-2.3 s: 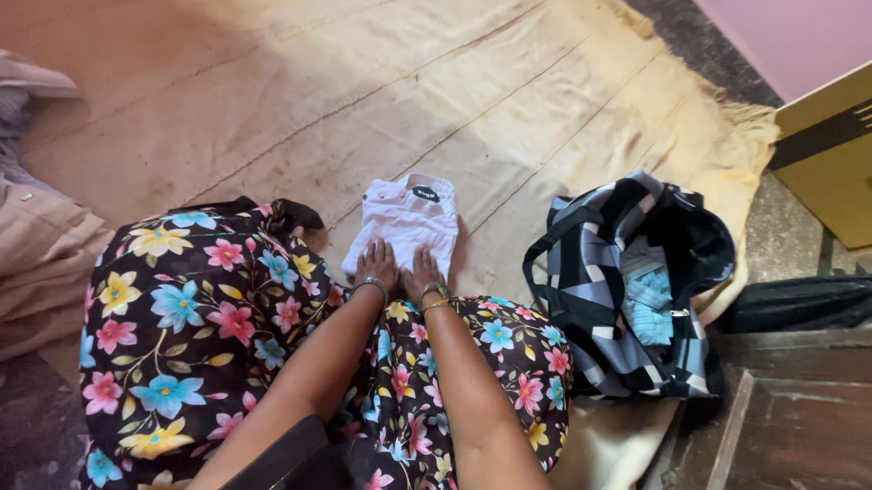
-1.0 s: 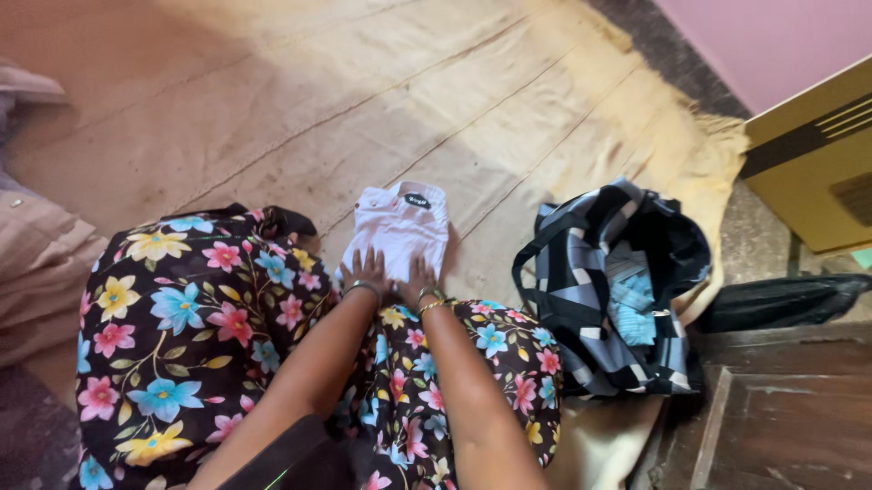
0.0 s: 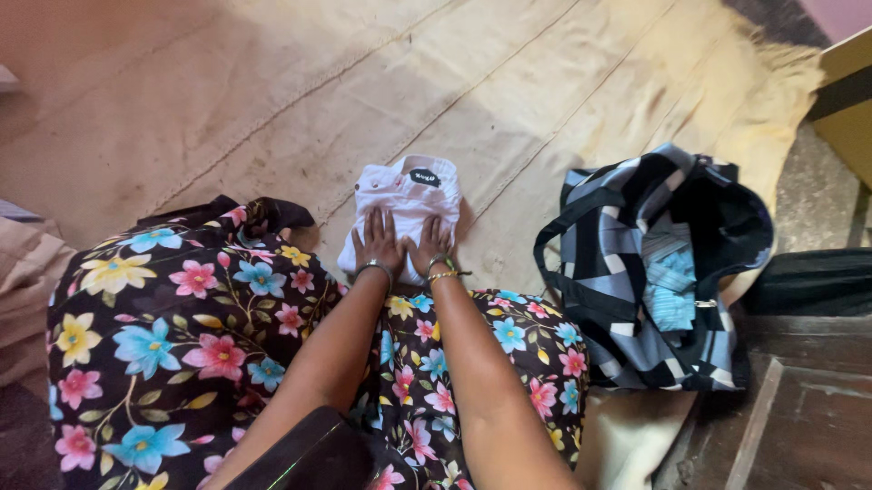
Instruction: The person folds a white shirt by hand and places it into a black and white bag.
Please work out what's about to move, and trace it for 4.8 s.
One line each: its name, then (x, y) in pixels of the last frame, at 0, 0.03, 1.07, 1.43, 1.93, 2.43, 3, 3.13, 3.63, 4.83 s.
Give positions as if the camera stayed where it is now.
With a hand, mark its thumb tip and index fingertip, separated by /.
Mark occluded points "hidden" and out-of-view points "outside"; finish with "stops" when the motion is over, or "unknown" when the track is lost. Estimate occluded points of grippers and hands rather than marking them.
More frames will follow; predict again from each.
left hand: (404, 242)/(386, 212) (405, 241)/(386, 210) (409, 268)/(392, 237) (403, 270)/(393, 241) (404, 248)/(387, 219) (405, 224)/(380, 194) (410, 258)/(388, 225) (410, 268)/(389, 234) (405, 267)/(387, 236) (404, 204)/(358, 181)
right hand: (404, 239)/(432, 216) (404, 238)/(433, 215) (408, 267)/(437, 240) (405, 270)/(433, 242) (407, 241)/(442, 222) (409, 220)/(444, 202) (411, 253)/(440, 227) (411, 266)/(440, 237) (405, 269)/(434, 241) (404, 201)/(456, 189)

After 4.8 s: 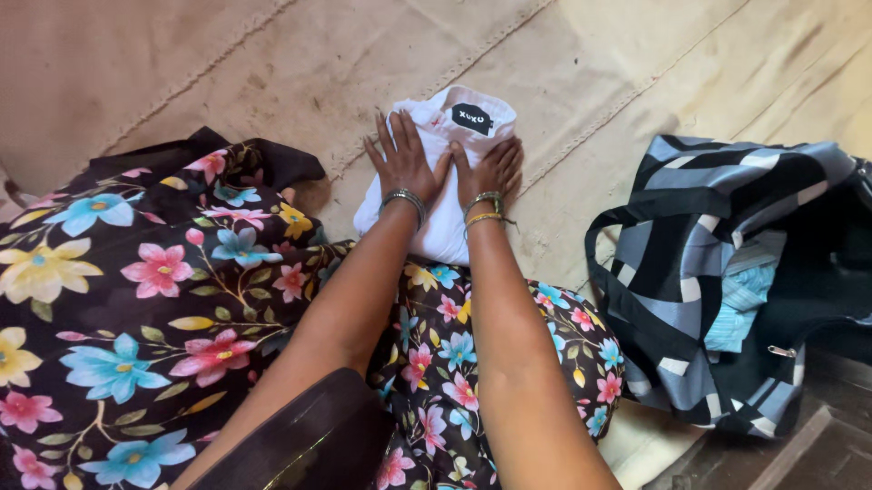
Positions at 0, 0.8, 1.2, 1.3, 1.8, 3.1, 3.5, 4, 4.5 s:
left hand: (451, 154)/(399, 114) (440, 211)/(413, 167) (440, 223)/(422, 184) (448, 221)/(446, 184) (451, 186)/(456, 151) (437, 110)/(407, 74) (452, 147)/(433, 94) (437, 208)/(430, 165) (435, 217)/(430, 177)
right hand: (451, 146)/(516, 140) (443, 209)/(486, 187) (444, 222)/(481, 199) (451, 212)/(481, 188) (452, 176)/(486, 157) (484, 125)/(527, 119) (480, 145)/(519, 134) (442, 208)/(484, 183) (441, 216)/(478, 190)

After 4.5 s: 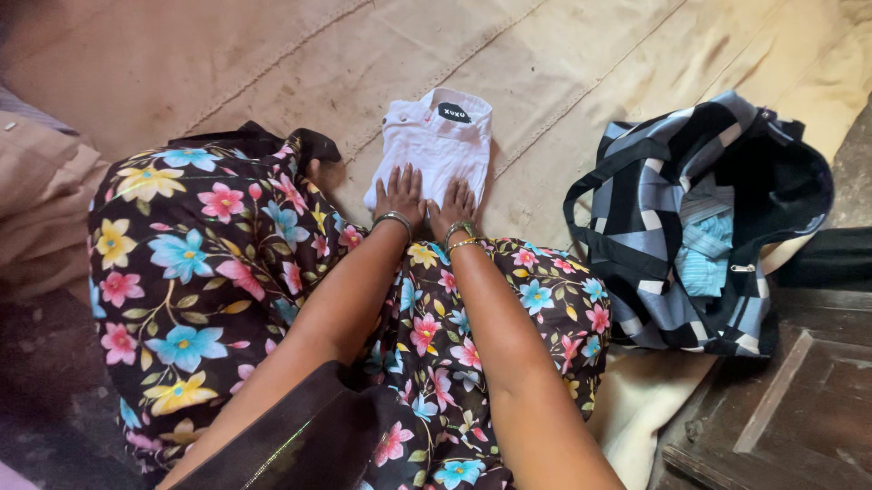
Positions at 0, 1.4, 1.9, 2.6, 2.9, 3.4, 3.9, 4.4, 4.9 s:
folded white shirt: (432, 154) (432, 154) (432, 154) (432, 154) (432, 154) (432, 166) (441, 166) (473, 118) (455, 157)
left hand: (424, 202)/(417, 170) (428, 174)/(408, 139) (425, 208)/(403, 175) (424, 196)/(423, 169) (426, 181)/(409, 149) (413, 143)/(371, 122) (418, 139)/(394, 132) (421, 140)/(427, 128) (434, 151)/(427, 133)
right hand: (429, 202)/(458, 178) (432, 176)/(466, 154) (425, 212)/(456, 187) (423, 204)/(431, 173) (424, 186)/(436, 161) (469, 157)/(487, 140) (473, 153)/(477, 146) (532, 169)/(530, 150) (499, 170)/(496, 157)

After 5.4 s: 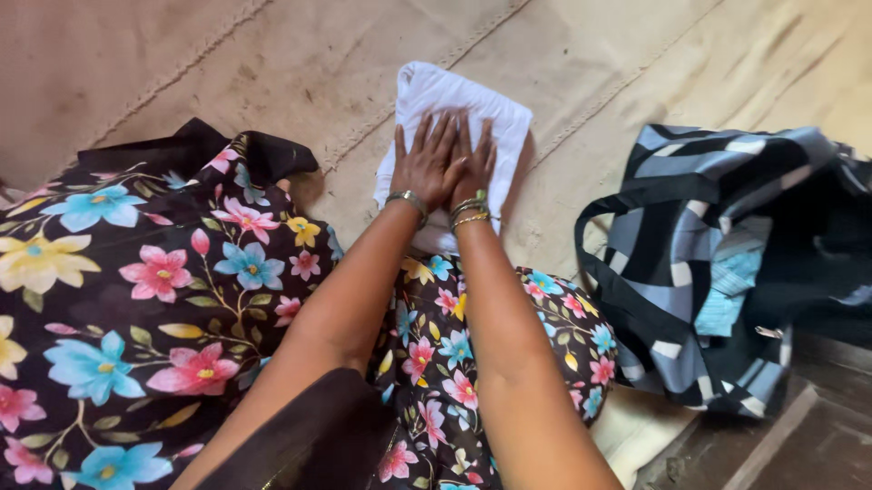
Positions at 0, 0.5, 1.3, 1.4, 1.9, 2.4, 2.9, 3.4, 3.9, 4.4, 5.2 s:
left hand: (464, 161)/(453, 118) (461, 95)/(448, 57) (416, 148)/(385, 105) (412, 159)/(380, 117) (431, 173)/(412, 136) (473, 160)/(465, 120) (477, 118)/(469, 79) (447, 188)/(443, 149) (437, 244)/(433, 201) (421, 188)/(377, 165) (420, 180)/(396, 169)
right hand: (439, 154)/(453, 118) (457, 103)/(468, 72) (463, 160)/(516, 149) (454, 173)/(508, 160) (444, 196)/(489, 183) (472, 153)/(494, 123) (476, 120)/(503, 96) (451, 181)/(498, 158) (435, 244)/(484, 208) (481, 197)/(511, 196) (482, 201)/(491, 189)

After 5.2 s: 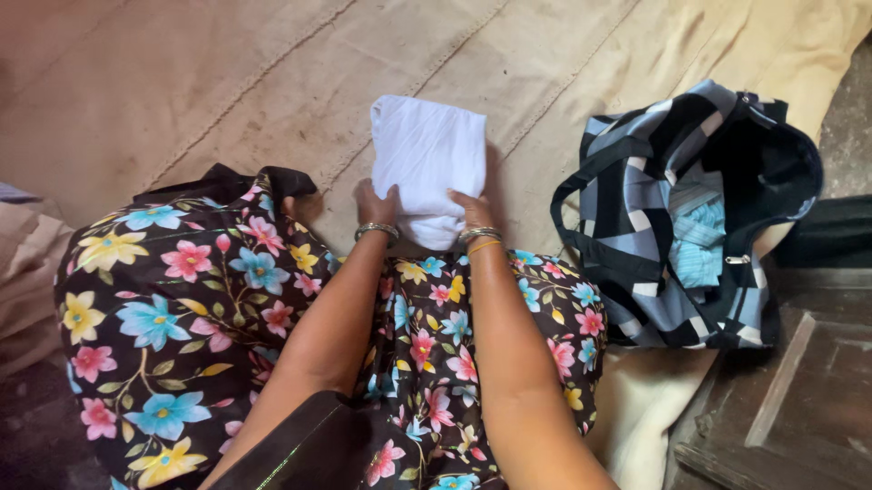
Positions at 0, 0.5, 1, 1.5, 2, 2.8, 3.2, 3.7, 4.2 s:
folded white shirt: (428, 169) (457, 133) (420, 157) (414, 169) (409, 164) (405, 162) (410, 159) stops
left hand: (397, 186)/(375, 181) (373, 161)/(394, 172) (399, 186)/(379, 184) (364, 195)/(353, 189) (410, 185)/(399, 150) (408, 166)/(359, 142) (402, 197)/(352, 173) (381, 233)/(369, 218) (378, 179)/(337, 161)
right hand: (451, 192)/(460, 184) (435, 191)/(438, 159) (464, 174)/(478, 167) (440, 212)/(460, 199) (422, 181)/(431, 152) (411, 168)/(450, 152) (407, 212)/(445, 184) (430, 270)/(433, 249) (447, 196)/(475, 179)

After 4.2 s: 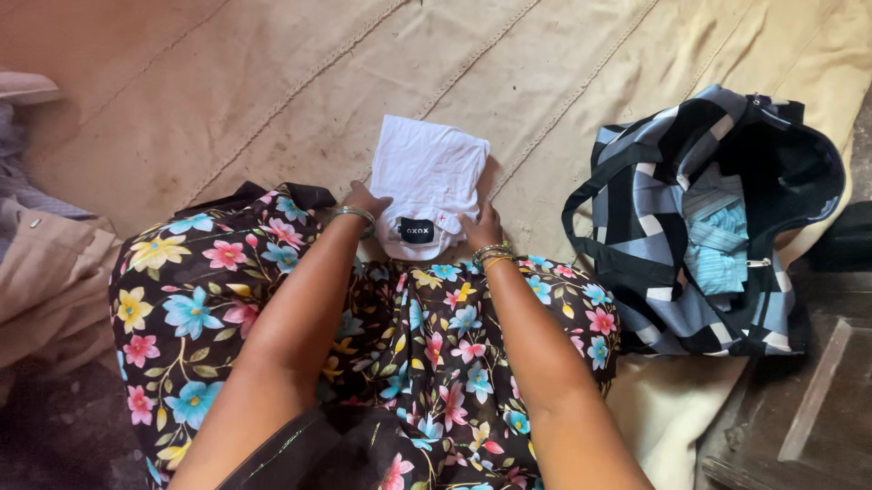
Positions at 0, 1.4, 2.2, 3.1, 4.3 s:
folded white shirt: (425, 185) (420, 197) (431, 196) (439, 219) (671, 239)
left hand: (392, 201)/(356, 187) (397, 204)/(384, 200) (405, 219)/(380, 199) (410, 226)/(412, 221) (434, 275)/(425, 252)
right hand: (458, 216)/(485, 199) (444, 208)/(445, 217) (431, 229)/(449, 210) (456, 248)/(462, 222) (687, 259)/(676, 252)

